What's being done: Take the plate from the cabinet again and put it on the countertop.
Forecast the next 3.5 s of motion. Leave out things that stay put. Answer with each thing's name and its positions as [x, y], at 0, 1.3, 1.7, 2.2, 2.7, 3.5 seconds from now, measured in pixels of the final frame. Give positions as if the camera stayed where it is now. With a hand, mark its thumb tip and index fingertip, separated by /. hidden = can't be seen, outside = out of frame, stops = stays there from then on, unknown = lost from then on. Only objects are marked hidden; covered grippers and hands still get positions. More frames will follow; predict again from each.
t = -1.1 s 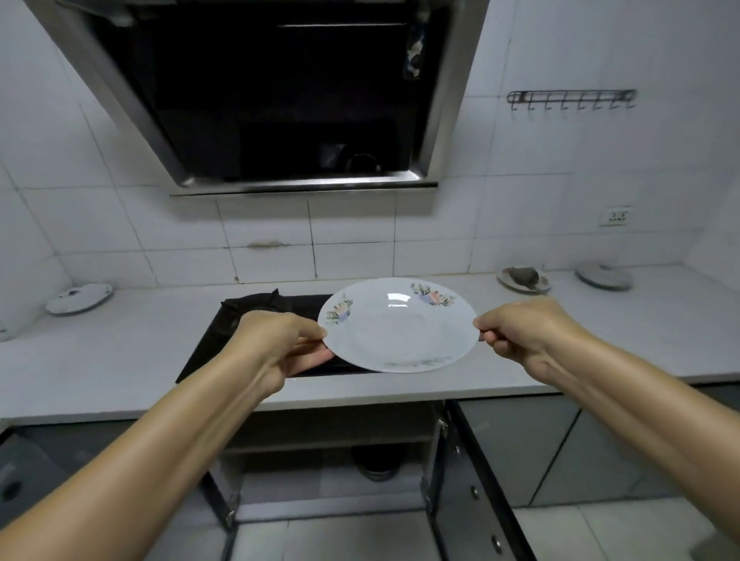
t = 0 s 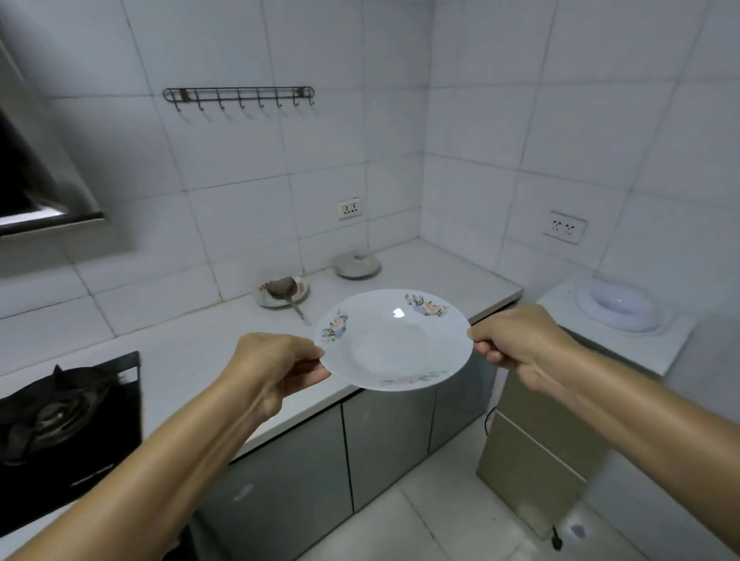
white plate with floral pattern: [393, 339] [388, 241] [371, 247] [360, 257] stops
left hand: [320, 357]/[318, 353] [359, 252]/[359, 250] [349, 258]/[347, 256] [341, 266]/[339, 264] stops
right hand: [471, 340]/[468, 338] [419, 240]/[418, 238] [397, 246]/[395, 243] [384, 255]/[384, 257] [381, 257]/[381, 259] [378, 256]/[378, 259]

